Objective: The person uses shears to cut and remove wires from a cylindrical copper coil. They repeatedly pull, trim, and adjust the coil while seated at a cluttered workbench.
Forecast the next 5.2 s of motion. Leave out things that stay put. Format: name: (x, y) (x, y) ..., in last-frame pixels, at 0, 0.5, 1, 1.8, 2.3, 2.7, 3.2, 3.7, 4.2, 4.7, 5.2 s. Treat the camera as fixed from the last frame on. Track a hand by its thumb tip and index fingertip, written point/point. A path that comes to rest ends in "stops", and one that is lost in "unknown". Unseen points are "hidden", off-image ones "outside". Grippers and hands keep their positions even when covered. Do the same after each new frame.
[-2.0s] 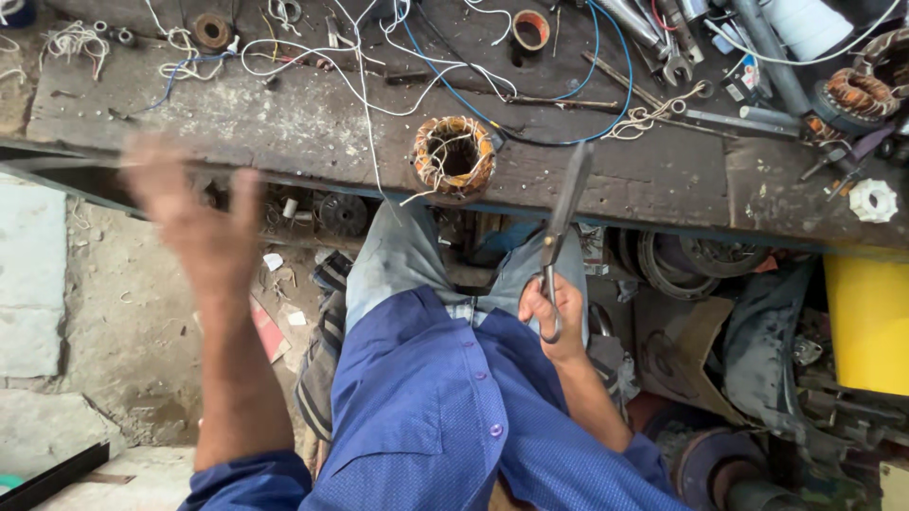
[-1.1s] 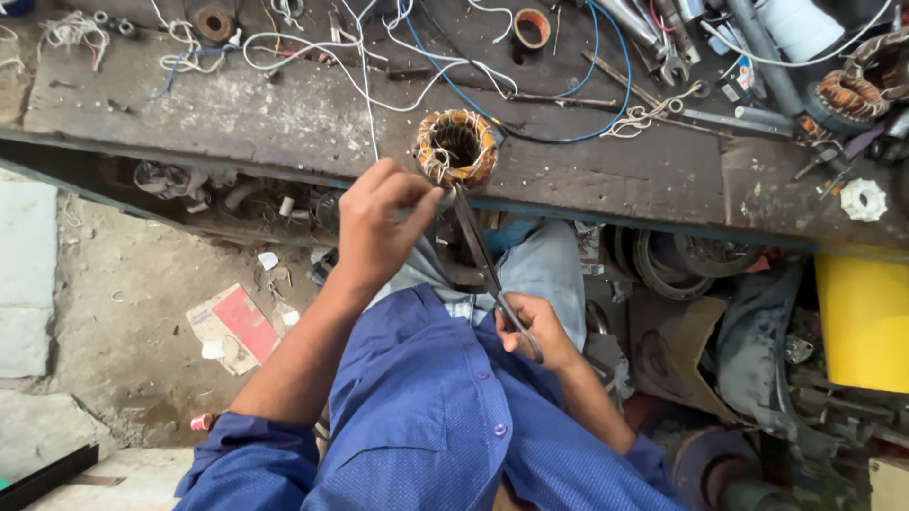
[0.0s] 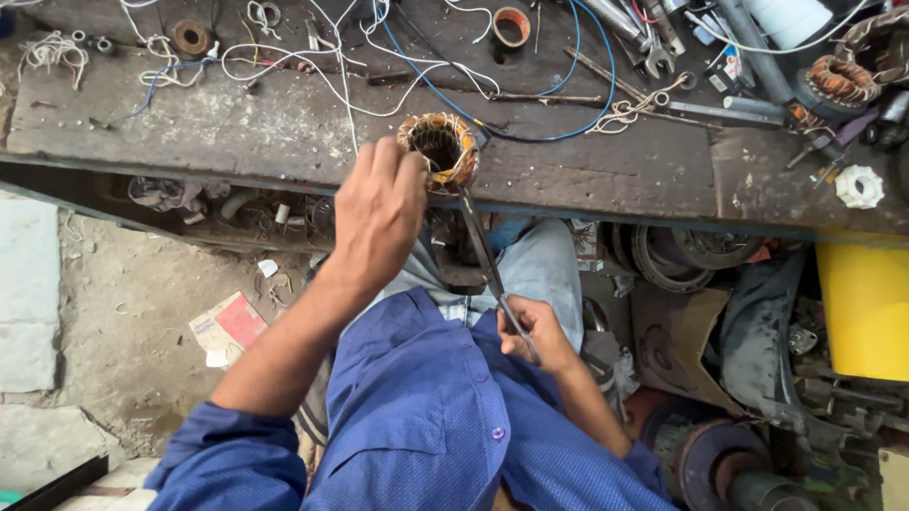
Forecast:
large metal shears: (489, 270) (490, 268) (485, 271) (482, 271) (483, 272) (481, 273) (478, 275) (488, 271) (541, 256) (621, 343) (649, 172)
left hand: (421, 178)/(419, 169) (404, 177)/(394, 172) (420, 182)/(408, 178) (415, 181)/(411, 174) (414, 183)/(404, 181) (396, 157)/(396, 167) (271, 120)/(229, 91) (421, 193)/(408, 190) (423, 191)/(412, 195) (421, 191)/(409, 187) (412, 189)/(405, 191)
right hand: (505, 350)/(503, 332) (506, 350)/(502, 329) (500, 352)/(499, 332) (500, 353)/(498, 333) (504, 353)/(497, 333) (503, 356)/(498, 335) (503, 354)/(493, 333) (505, 349)/(503, 332) (573, 326)/(586, 300) (611, 370)/(616, 339) (640, 258)/(633, 240)

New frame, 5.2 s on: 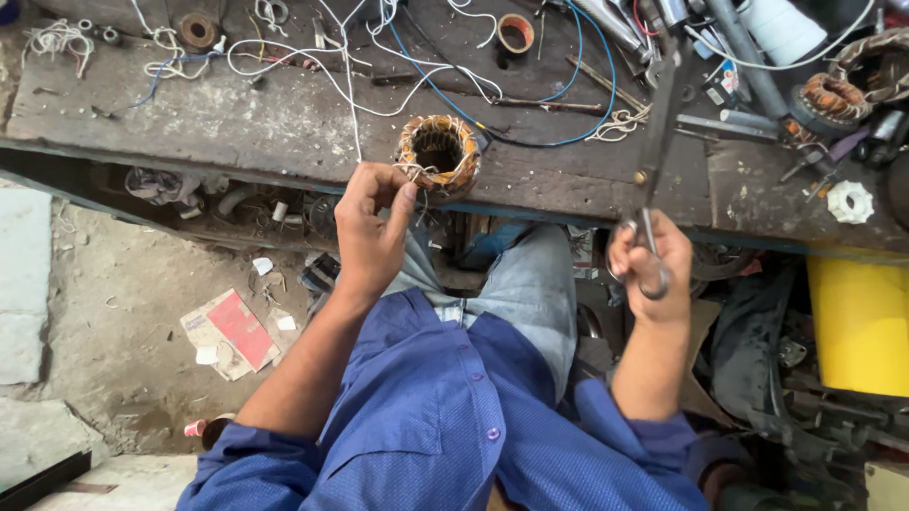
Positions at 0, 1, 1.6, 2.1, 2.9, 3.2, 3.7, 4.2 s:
large metal shears: (648, 170) (589, 127) (584, 126) (584, 129) stops
left hand: (412, 182)/(405, 184) (427, 182)/(420, 155) (414, 184)/(406, 187) (369, 162)/(344, 128) (416, 185)/(413, 172) (412, 176)/(409, 172) (402, 190)/(394, 182) (409, 185)/(401, 180)
right hand: (637, 255)/(631, 238) (564, 201)/(582, 192) (560, 202)/(579, 195) stops

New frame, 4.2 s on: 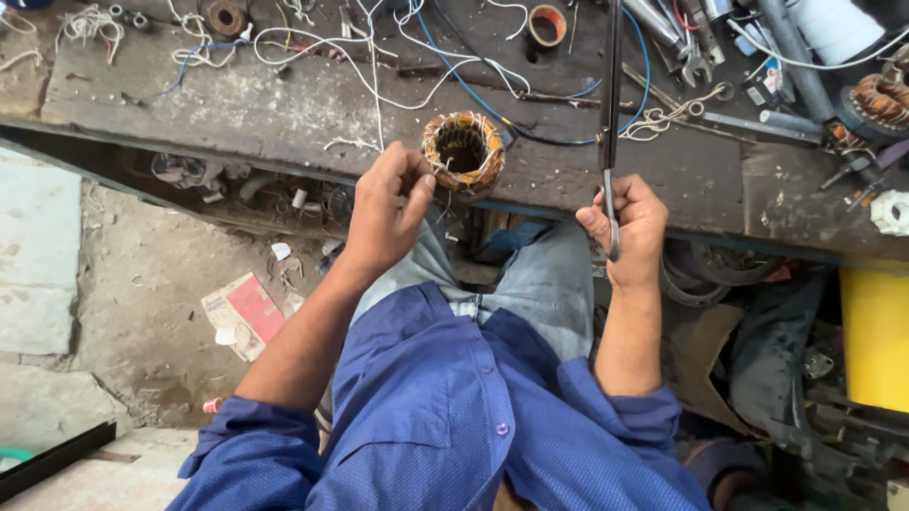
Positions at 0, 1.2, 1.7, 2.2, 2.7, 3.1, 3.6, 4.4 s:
large metal shears: (608, 136) (597, 147) (541, 160) (563, 164) (578, 155) (595, 139) stops
cylindrical copper coil with white lacing: (462, 152) (462, 152) (462, 152) (462, 152) (485, 178) (485, 169) stops
left hand: (430, 177)/(423, 172) (419, 224)/(407, 216) (443, 215)/(428, 213) (469, 182)/(441, 141) (484, 234)/(491, 133) (494, 214)/(481, 133) (489, 210)/(474, 136) (483, 209)/(472, 130)
right hand: (579, 210)/(602, 200) (587, 235)/(598, 217) (544, 236)/(559, 219) (553, 219)/(562, 200) (588, 212)/(601, 187) (502, 209)/(522, 197) (513, 207)/(517, 210) (517, 206)/(513, 212)

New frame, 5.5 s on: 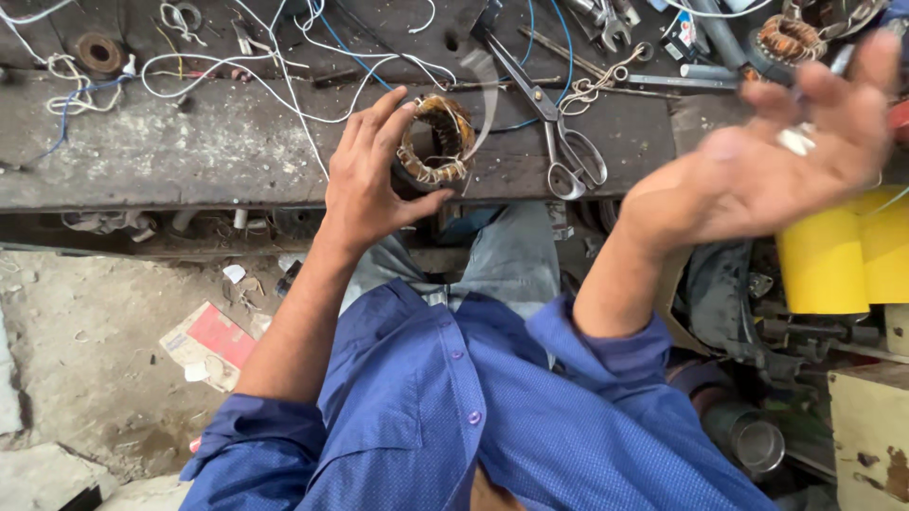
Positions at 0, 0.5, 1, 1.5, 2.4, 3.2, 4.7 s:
left hand: (446, 191)/(411, 103) (447, 190)/(409, 102) (447, 192)/(417, 109) (448, 198)/(424, 117) (446, 195)/(413, 111) (451, 195)/(418, 115) (451, 172)/(434, 143)
right hand: (697, 151)/(800, 94) (473, 174)/(477, 165) (475, 175)/(479, 172) (476, 186)/(481, 183) (472, 187)/(471, 186) (474, 200)/(474, 202) (522, 147)/(527, 154)

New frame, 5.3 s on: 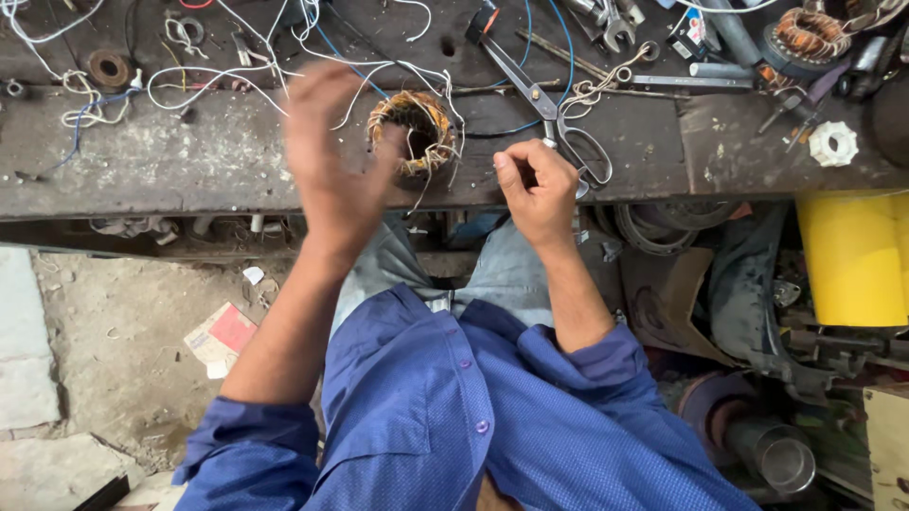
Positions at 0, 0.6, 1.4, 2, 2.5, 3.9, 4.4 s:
left hand: (393, 128)/(363, 88) (408, 146)/(396, 142) (408, 142)/(390, 137) (417, 112)/(418, 105) (420, 151)/(410, 153) (424, 153)/(417, 146) (378, 103)/(354, 46)
right hand: (497, 153)/(508, 160) (496, 149)/(505, 158) (490, 151)/(502, 160) (492, 151)/(502, 158) (490, 154)/(502, 160) (487, 154)/(499, 163) (434, 175)/(438, 168)

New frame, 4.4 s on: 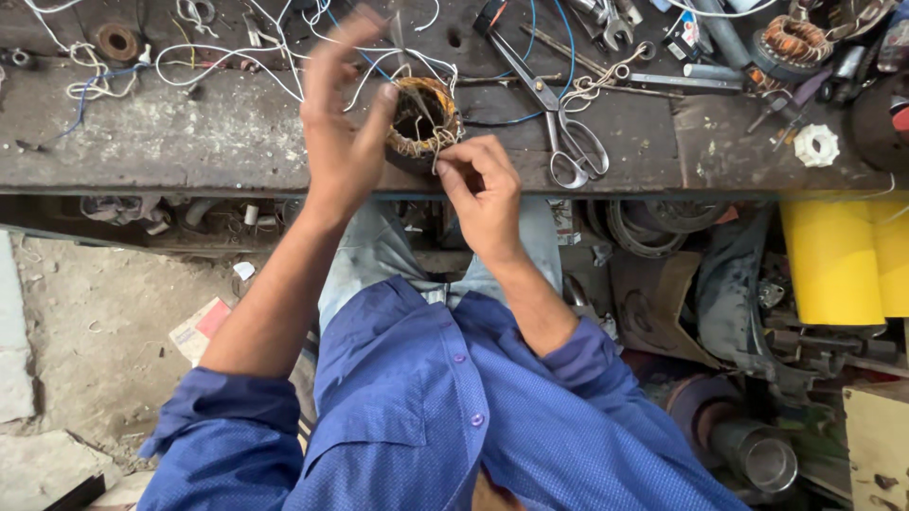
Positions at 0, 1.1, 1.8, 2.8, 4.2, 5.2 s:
cylindrical copper coil with white lacing: (420, 119) (417, 124) (417, 139) (426, 142) (424, 123) (424, 123)
left hand: (390, 92)/(369, 35) (409, 107)/(381, 75) (412, 138)/(378, 93) (422, 149)/(392, 103) (435, 158)/(447, 137) (434, 160)/(438, 144)
right hand: (442, 165)/(445, 158) (450, 265)/(456, 262) (448, 176)/(449, 165) (450, 178)/(455, 169) (662, 113)/(667, 116) (641, 131)/(644, 139)

